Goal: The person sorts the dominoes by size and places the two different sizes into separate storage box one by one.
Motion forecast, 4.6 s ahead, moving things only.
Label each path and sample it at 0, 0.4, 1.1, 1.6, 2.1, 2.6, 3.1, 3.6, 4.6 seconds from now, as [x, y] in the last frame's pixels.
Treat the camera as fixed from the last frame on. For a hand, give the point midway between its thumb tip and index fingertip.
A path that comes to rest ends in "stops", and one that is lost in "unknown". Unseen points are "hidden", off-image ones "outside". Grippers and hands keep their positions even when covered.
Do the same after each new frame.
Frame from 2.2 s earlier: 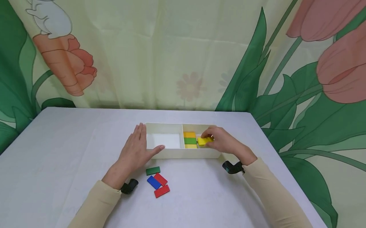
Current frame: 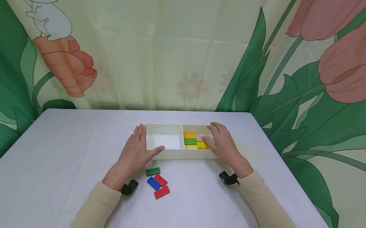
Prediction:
small dark green domino: [153, 172] [153, 172] [153, 172] [153, 172] [153, 172] [153, 171] [152, 169] [152, 167] [163, 143]

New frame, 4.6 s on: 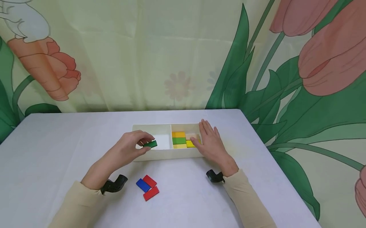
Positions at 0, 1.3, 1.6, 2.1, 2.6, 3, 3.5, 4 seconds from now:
small dark green domino: [150, 144] [163, 138] stops
left hand: [152, 146] [165, 139] [166, 139] [166, 137] [167, 136] [160, 140] [153, 149] [153, 163]

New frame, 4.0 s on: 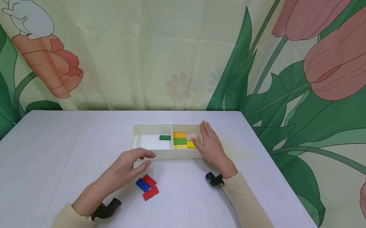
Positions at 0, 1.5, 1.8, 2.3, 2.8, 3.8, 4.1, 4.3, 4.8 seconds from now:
small red domino: [150, 181] [150, 175] [149, 175] [149, 174] [149, 171] [158, 149] [159, 145] [158, 143] [161, 140]
left hand: [154, 162] [153, 175] [153, 176] [154, 176] [154, 173] [161, 152] [161, 147] [162, 145] [164, 142]

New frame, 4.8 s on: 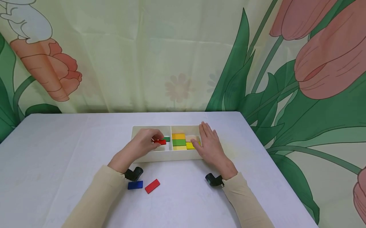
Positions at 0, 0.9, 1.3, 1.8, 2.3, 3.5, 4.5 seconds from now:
left hand: [163, 144] [167, 143] [167, 142] [167, 141] [166, 140] [157, 159] [158, 181]

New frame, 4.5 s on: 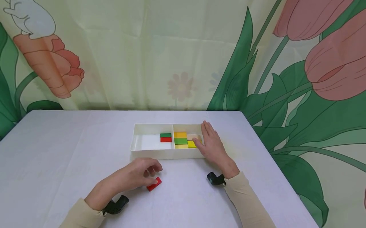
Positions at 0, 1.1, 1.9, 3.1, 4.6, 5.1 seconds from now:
small red domino: [154, 184] [157, 177] [155, 169] [160, 146] [165, 143] [167, 143]
left hand: [160, 179] [162, 178] [159, 172] [163, 148] [167, 144] [169, 143]

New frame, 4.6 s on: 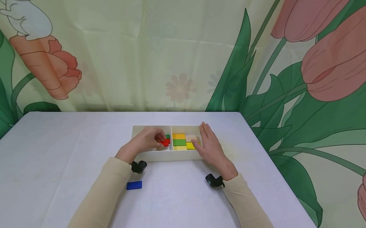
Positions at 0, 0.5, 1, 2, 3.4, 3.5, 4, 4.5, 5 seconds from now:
small blue domino: [134, 185] [134, 185] [134, 185] [134, 185] [134, 185] [134, 185] [134, 185] [136, 185] [145, 179]
left hand: [166, 145] [168, 145] [168, 144] [163, 141] [148, 165] [147, 167] [143, 179] [143, 187] [151, 181]

